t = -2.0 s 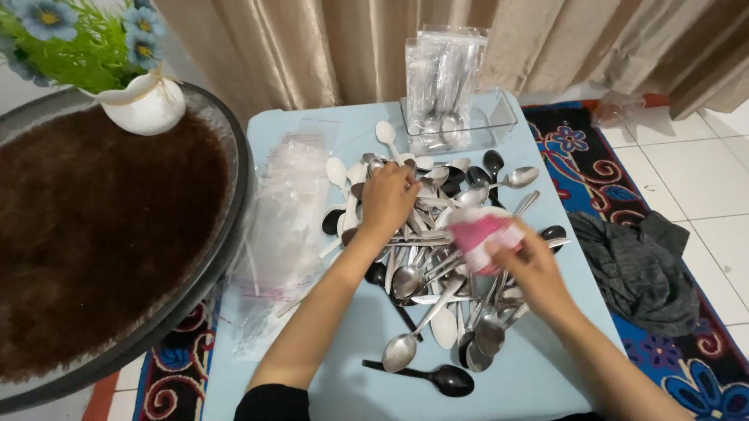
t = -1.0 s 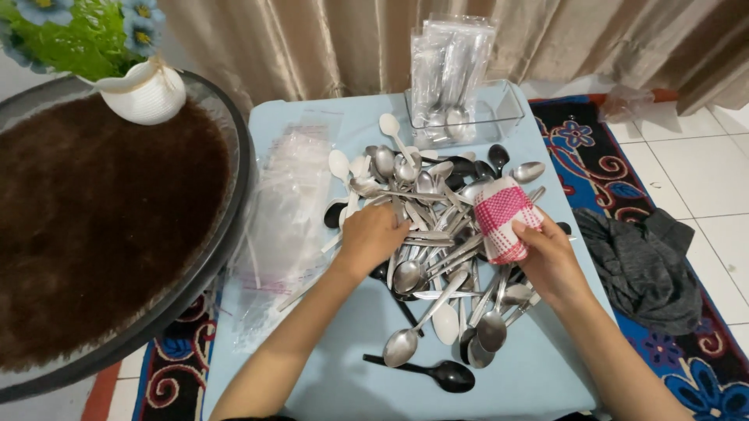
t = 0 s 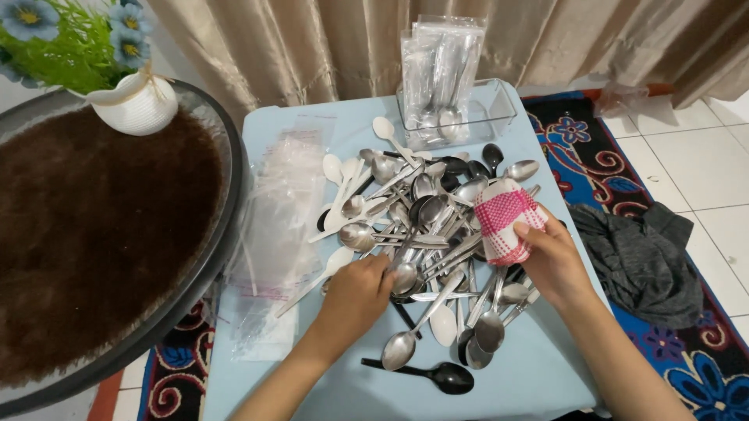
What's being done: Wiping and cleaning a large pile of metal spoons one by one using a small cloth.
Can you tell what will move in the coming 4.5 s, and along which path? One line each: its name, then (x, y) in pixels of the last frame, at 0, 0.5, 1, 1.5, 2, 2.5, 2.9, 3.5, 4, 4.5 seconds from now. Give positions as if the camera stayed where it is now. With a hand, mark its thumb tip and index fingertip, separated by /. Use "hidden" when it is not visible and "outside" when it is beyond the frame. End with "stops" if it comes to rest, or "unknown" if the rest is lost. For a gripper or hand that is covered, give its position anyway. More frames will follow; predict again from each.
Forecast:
pink and white checkered cloth: (507, 220) (498, 230) (452, 217) (445, 238) (433, 259) (444, 247) (446, 247) (460, 227) stops
metal spoon: (413, 234) (412, 230) (418, 248) (423, 243) (423, 255) (425, 259) stops
left hand: (394, 271)/(386, 279) (381, 260)/(383, 263) (419, 289)/(415, 247) (414, 292)/(422, 259) (424, 299)/(430, 268) (421, 301)/(424, 262) (418, 301)/(423, 261) (420, 309)/(427, 268) stops
right hand: (518, 225)/(509, 201) (501, 217)/(484, 204) (456, 240)/(439, 213) (443, 259)/(435, 231) (432, 287)/(428, 250) (439, 268)/(436, 237) (443, 269)/(434, 235) (456, 249)/(454, 213) (465, 243)/(457, 209) (462, 243)/(452, 213)

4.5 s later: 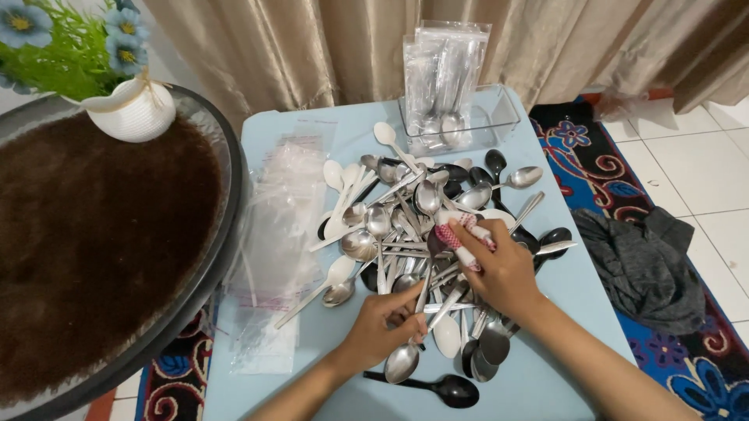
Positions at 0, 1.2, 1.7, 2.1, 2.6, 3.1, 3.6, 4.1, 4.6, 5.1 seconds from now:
pink and white checkered cloth: (461, 235) (450, 252) (466, 234) (465, 233) (454, 245) (447, 255) (445, 255) (455, 243) (440, 266) (417, 305)
metal spoon: (428, 272) (425, 274) (427, 273) (427, 272) (426, 272) (423, 274) (424, 271) (426, 273) (424, 263) (411, 254)
left hand: (425, 320)/(430, 279) (424, 316)/(426, 272) (424, 317)/(428, 275) (424, 314)/(427, 274) (425, 316)/(429, 272) (421, 313)/(422, 270) (423, 313)/(425, 274) (425, 316)/(427, 275) (419, 303)/(425, 264) (378, 281)/(422, 260)
right hand: (465, 253)/(455, 223) (450, 269)/(442, 241) (461, 254)/(456, 225) (465, 248)/(458, 219) (453, 267)/(449, 235) (448, 271)/(438, 241) (444, 275)/(437, 245) (455, 259)/(452, 230) (440, 281)/(437, 254) (424, 323)/(404, 300)

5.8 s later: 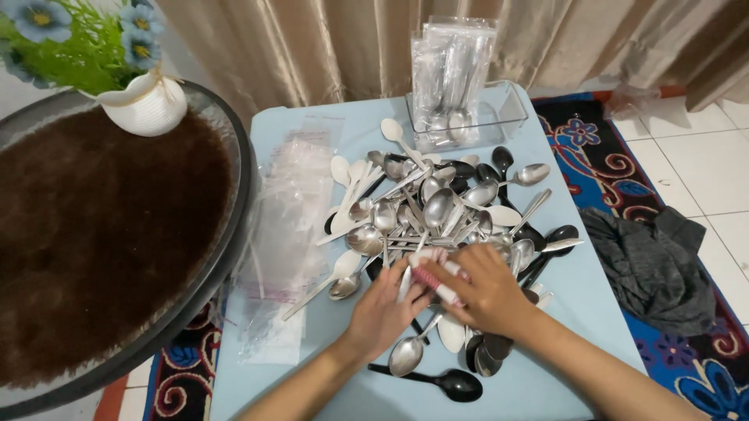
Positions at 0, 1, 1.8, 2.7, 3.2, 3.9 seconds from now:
pink and white checkered cloth: (435, 272) (426, 292) (418, 307) (418, 299) (454, 244) (463, 234)
metal spoon: (420, 247) (422, 245) (414, 247) (409, 249) (427, 268) (424, 259)
left hand: (387, 267)/(425, 253) (381, 266)/(424, 248) (376, 260)/(419, 245) (382, 262)/(422, 245) (424, 292)/(430, 260) (404, 281)/(418, 259)
right hand: (431, 296)/(427, 263) (427, 316)/(417, 283) (424, 321)/(404, 301) (417, 317)/(406, 289) (448, 256)/(447, 233) (463, 246)/(456, 222)

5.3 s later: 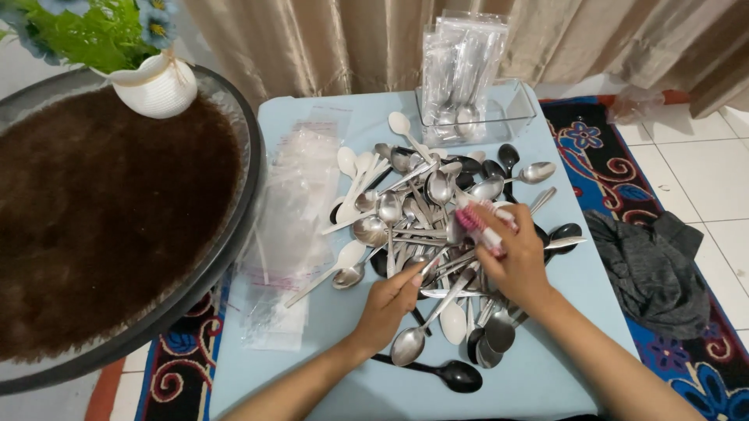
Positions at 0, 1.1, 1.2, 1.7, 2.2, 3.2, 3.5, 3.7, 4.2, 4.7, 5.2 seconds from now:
pink and white checkered cloth: (481, 222) (485, 219) (483, 224) (480, 224) (460, 248) (484, 224) (466, 247) (484, 222) (459, 250) (476, 235) (485, 222)
right hand: (481, 238)/(477, 206) (485, 235)/(479, 200) (478, 240)/(477, 210) (478, 241)/(474, 209) (451, 261)/(452, 234) (484, 236)/(480, 206) (460, 269)/(459, 236) (487, 234)/(477, 215) (453, 273)/(451, 238) (478, 250)/(473, 217) (484, 232)/(477, 219)

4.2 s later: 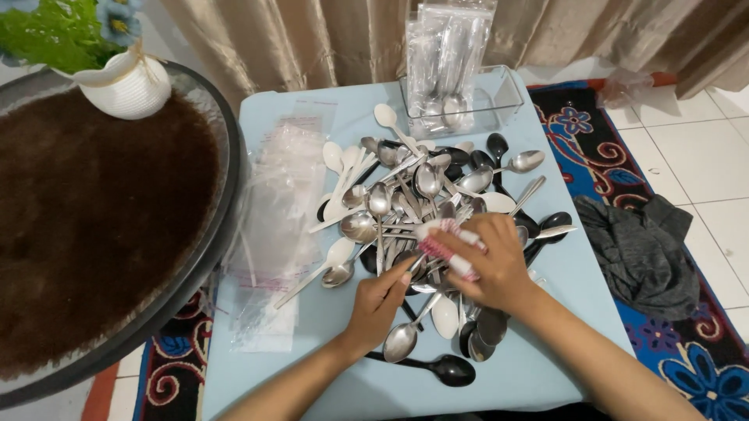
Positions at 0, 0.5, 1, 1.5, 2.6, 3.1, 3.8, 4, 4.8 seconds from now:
pink and white checkered cloth: (448, 244) (466, 228) (474, 214) (463, 232) (441, 252) (467, 226) (465, 228) (454, 240) (446, 252)
right hand: (442, 268)/(439, 233) (467, 244)/(461, 210) (473, 225)/(466, 212) (462, 248)/(461, 220) (434, 271)/(433, 239) (472, 244)/(466, 210) (469, 246)/(459, 212) (455, 257)/(447, 226) (435, 273)/(441, 239)

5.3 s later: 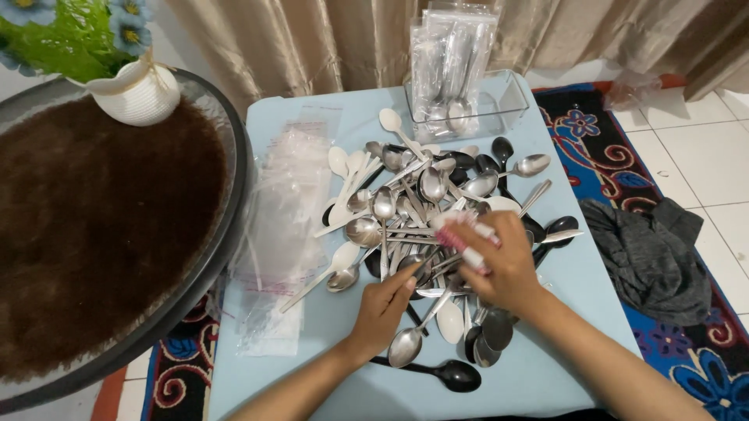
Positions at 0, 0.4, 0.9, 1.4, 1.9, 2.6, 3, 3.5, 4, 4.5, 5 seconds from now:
pink and white checkered cloth: (463, 236) (483, 220) (447, 255) (460, 241) (480, 220) (465, 231) (477, 219) (469, 225) (442, 254) (450, 240) (465, 222)
metal spoon: (433, 254) (442, 256) (428, 252) (429, 252) (436, 252) (426, 250) (435, 250) (427, 249) (421, 244) stops
left hand: (410, 283)/(421, 261) (413, 289)/(425, 264) (407, 282)/(417, 257) (408, 280)/(417, 258) (411, 283)/(422, 259) (407, 278)/(417, 255) (410, 282)/(420, 259) (407, 278)/(417, 255) (402, 274)/(409, 249) stops
right hand: (462, 254)/(453, 224) (480, 229)/(474, 198) (437, 278)/(439, 242) (462, 258)/(453, 226) (478, 233)/(472, 199) (466, 249)/(458, 218) (478, 231)/(472, 198) (472, 239)/(468, 206) (443, 273)/(433, 243) (453, 258)/(445, 225) (467, 239)/(465, 204)

